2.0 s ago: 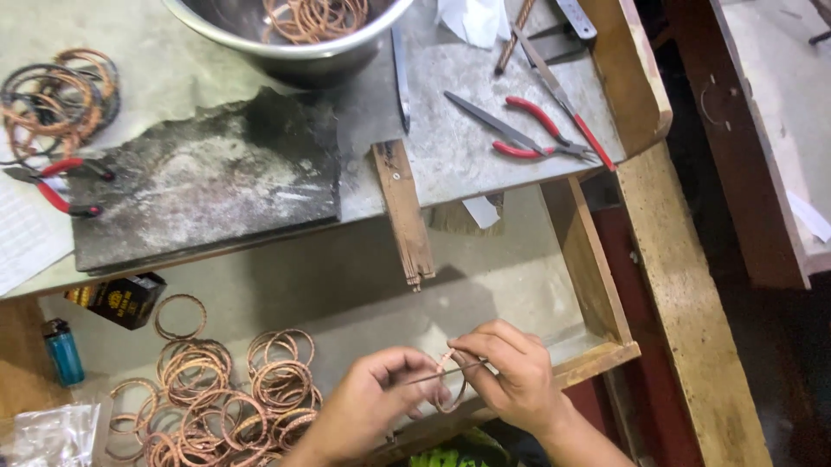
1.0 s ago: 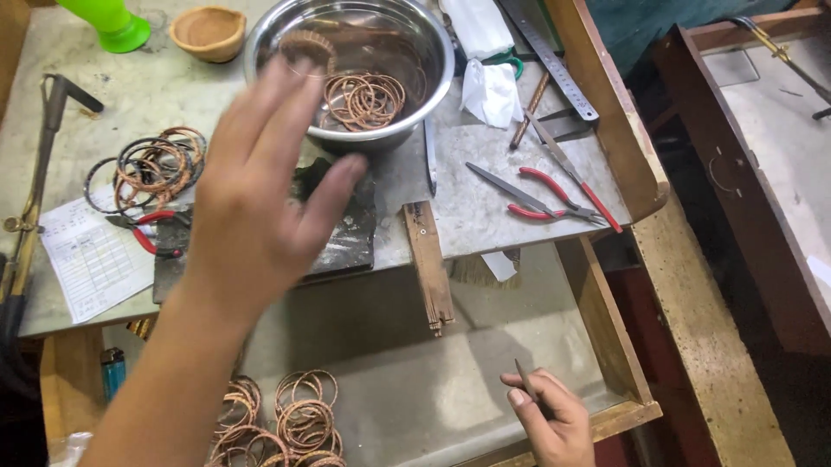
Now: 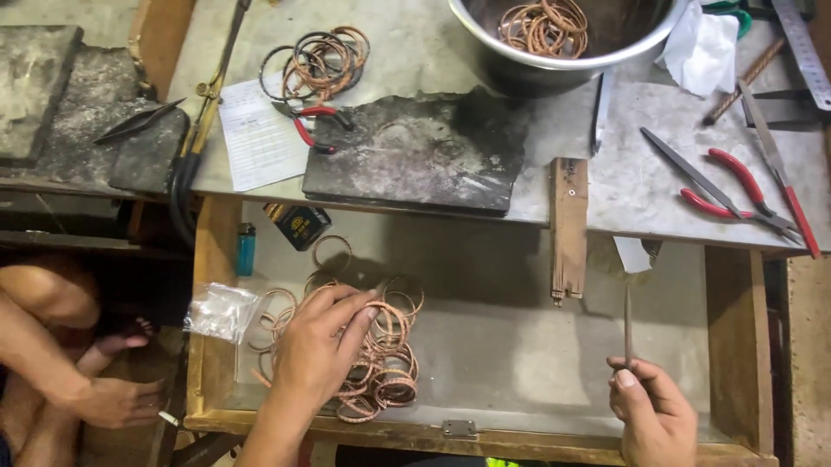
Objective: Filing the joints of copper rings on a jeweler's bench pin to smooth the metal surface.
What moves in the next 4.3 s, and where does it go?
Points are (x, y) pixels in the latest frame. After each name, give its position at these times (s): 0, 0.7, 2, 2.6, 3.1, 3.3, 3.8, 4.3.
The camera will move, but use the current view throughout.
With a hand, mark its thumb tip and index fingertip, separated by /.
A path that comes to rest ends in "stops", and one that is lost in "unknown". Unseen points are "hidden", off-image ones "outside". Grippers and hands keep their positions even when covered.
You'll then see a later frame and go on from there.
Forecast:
twisted copper ring: (382, 324) (343, 294) (526, 388) (580, 389) (585, 393) (584, 395) (569, 416) (551, 437)
thin needle file: (628, 331) (624, 330) (546, 370) (638, 397) (651, 401) (635, 405) (596, 406) (589, 403)
left hand: (369, 314)/(374, 294) (334, 285)/(349, 275) (520, 373)/(533, 380) (563, 397)/(574, 378) (573, 411)/(582, 391) (573, 416)/(590, 394) (560, 412)/(547, 433) (562, 423)/(545, 443)
right hand: (626, 375)/(618, 367) (624, 374)/(619, 372) (546, 401)/(540, 389) (605, 409)/(593, 403) (611, 411)/(599, 403) (603, 409)/(595, 404) (586, 420)/(572, 413) (568, 429)/(567, 435)

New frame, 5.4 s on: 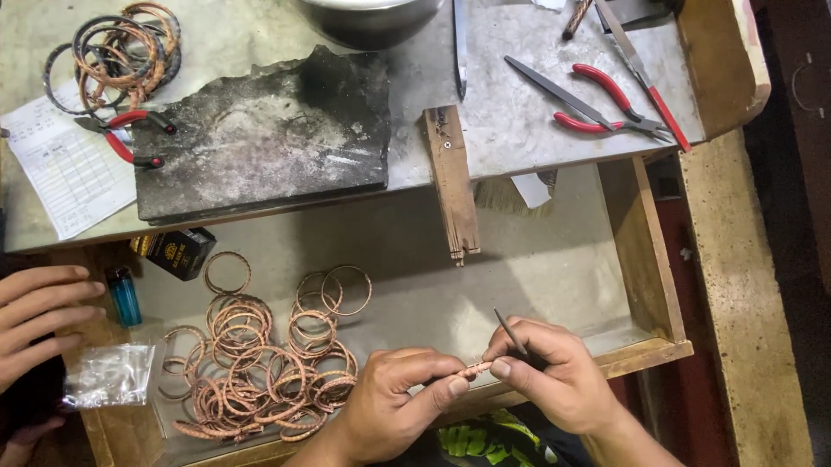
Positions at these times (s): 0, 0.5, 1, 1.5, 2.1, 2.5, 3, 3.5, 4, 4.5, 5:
twisted copper ring: (474, 370) (465, 348) (469, 361) (477, 358) (479, 363) (474, 359) (469, 362) (465, 362) (465, 359) (506, 336) (491, 353)
thin needle file: (512, 335) (504, 333) (500, 355) (507, 343) (506, 332) (506, 321) (500, 325) (490, 331) (486, 312) (501, 292) (488, 296)
left hand: (465, 381)/(473, 380) (465, 373)/(460, 333) (465, 369)/(464, 347) (465, 361)/(460, 359) (461, 360)/(464, 355) (454, 363)/(462, 352) (448, 363)/(454, 350) (446, 362)/(451, 350) (450, 361)/(454, 354) (480, 380)/(499, 350) (495, 369)/(502, 329)
right hand: (494, 361)/(490, 369) (485, 359)/(479, 354) (489, 367)/(474, 356) (497, 361)/(481, 348) (495, 353)/(490, 348) (493, 349)/(489, 346) (486, 352)/(483, 349) (483, 353)/(475, 352) (476, 345)/(477, 350) (498, 328)/(488, 325) (479, 329)/(484, 343)

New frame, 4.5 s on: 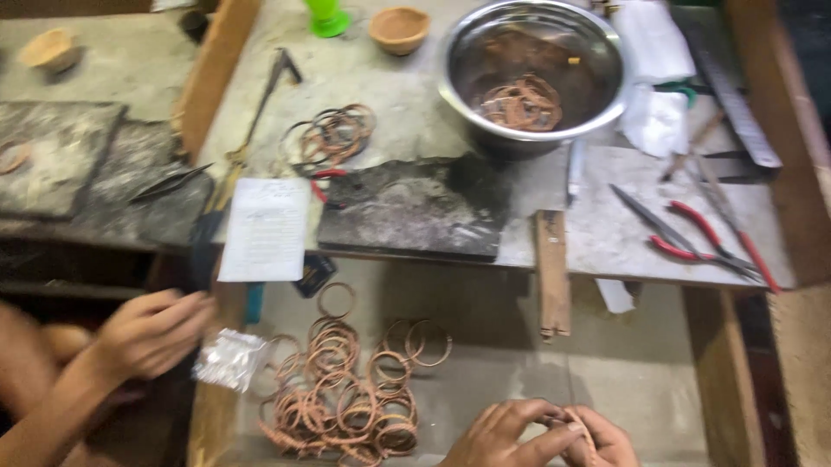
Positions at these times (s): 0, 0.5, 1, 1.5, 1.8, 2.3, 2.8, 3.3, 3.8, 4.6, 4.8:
twisted copper ring: (576, 432) (566, 439) (545, 349) (525, 348) (528, 355) (568, 341) (579, 336) stops
thin needle file: (571, 392) (561, 389) (571, 375) (591, 369) (594, 380) (602, 371) (613, 379) (605, 350) (599, 343) (584, 341) (603, 348)
left hand: (555, 460)/(580, 434) (568, 456)/(579, 419) (559, 394)/(554, 326) (537, 379)/(534, 335) (543, 389)/(524, 328) (575, 376)/(580, 322) (583, 370)/(594, 324) (593, 374)/(586, 301) (605, 378)/(592, 307) (608, 374)/(585, 304) (607, 376)/(585, 301)
right hand: (564, 427)/(552, 423) (548, 420)/(550, 436) (560, 415)/(556, 424) (596, 408)/(588, 397) (596, 412)/(594, 407) (634, 422)/(620, 396) (656, 408)/(643, 390) (678, 368)/(657, 356) (627, 356)/(613, 342) (611, 349)/(599, 340) (628, 364)/(614, 347)

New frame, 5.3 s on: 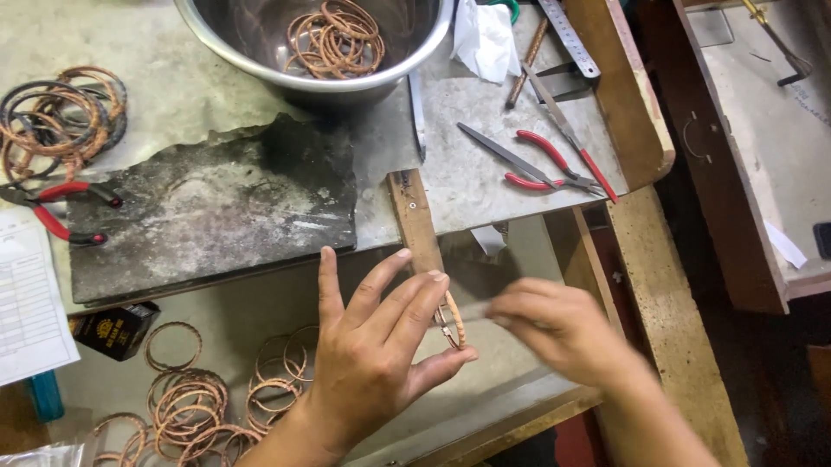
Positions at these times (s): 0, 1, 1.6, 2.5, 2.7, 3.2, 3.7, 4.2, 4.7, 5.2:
thin needle file: (470, 314) (482, 319) (441, 312) (483, 324) (461, 313) (462, 309) (486, 325) (461, 308) (460, 306) (483, 327)
left hand: (481, 353)/(444, 282) (483, 349)/(470, 298) (481, 356)/(474, 304) (465, 331)/(461, 291) (467, 338)/(462, 289) (469, 338)/(464, 286) (469, 339)/(457, 284) stops
right hand: (497, 323)/(484, 313) (515, 322)/(497, 312) (482, 305)/(475, 304) (513, 326)/(500, 320) (484, 326)/(472, 314) (482, 313)/(470, 310) (532, 332)/(512, 321) (486, 321)/(469, 308) (483, 315)/(467, 302) (522, 334)/(504, 323)

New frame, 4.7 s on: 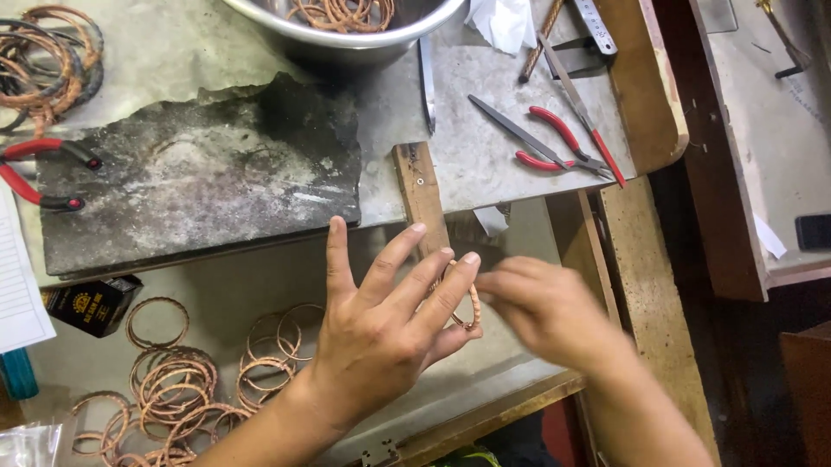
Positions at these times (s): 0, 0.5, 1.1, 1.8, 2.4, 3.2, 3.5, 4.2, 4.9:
twisted copper ring: (465, 296) (464, 297) (465, 298) (463, 296) (466, 297) (457, 299) (453, 297) (449, 301) (448, 286)
thin needle file: (465, 287) (488, 309) (485, 310) (474, 289) (475, 294) (480, 301) (473, 300) (478, 308) (482, 282)
left hand: (484, 326)/(475, 261) (483, 323)/(473, 262) (486, 322)/(473, 264) (488, 326)/(467, 252) (488, 324)/(467, 251) (486, 334)/(455, 254) (486, 332)/(447, 253) (483, 337)/(447, 258) (473, 318)/(463, 260)
right hand: (488, 297)/(473, 283) (528, 317)/(509, 305) (527, 316)/(508, 307) (502, 298)/(485, 288) (502, 296)/(485, 286) (510, 309)/(494, 298) (502, 308)/(486, 297) (511, 316)/(500, 306) (526, 300)/(500, 281)

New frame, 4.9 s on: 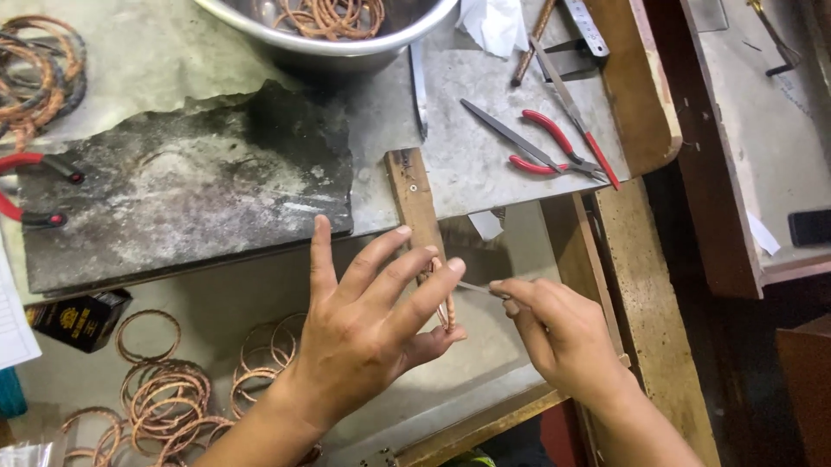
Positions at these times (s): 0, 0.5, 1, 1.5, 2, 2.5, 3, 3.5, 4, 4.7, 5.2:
twisted copper ring: (443, 296) (441, 305) (444, 306) (448, 308) (449, 304) (449, 308) (457, 311) stops
thin needle file: (478, 288) (488, 311) (482, 309) (457, 299) (466, 303) (474, 302) (455, 297) (481, 306) (453, 294) (457, 294) (468, 308)
left hand: (469, 327)/(457, 269) (465, 323)/(456, 278) (459, 315)/(462, 279) (463, 320)/(462, 277) (461, 320)/(463, 273) (471, 327)/(459, 265) (475, 334)/(465, 268) (477, 335)/(455, 265) (474, 334)/(450, 263) (482, 338)/(448, 268) (482, 342)/(450, 263)
right hand: (522, 305)/(495, 287) (550, 312)/(526, 307) (532, 314)/(510, 309) (477, 294)/(459, 298) (502, 303)/(482, 299) (522, 301)/(498, 299) (478, 296)/(463, 296) (532, 308)/(508, 304) (479, 297)/(463, 295) (473, 294)/(459, 291) (506, 310)/(485, 304)

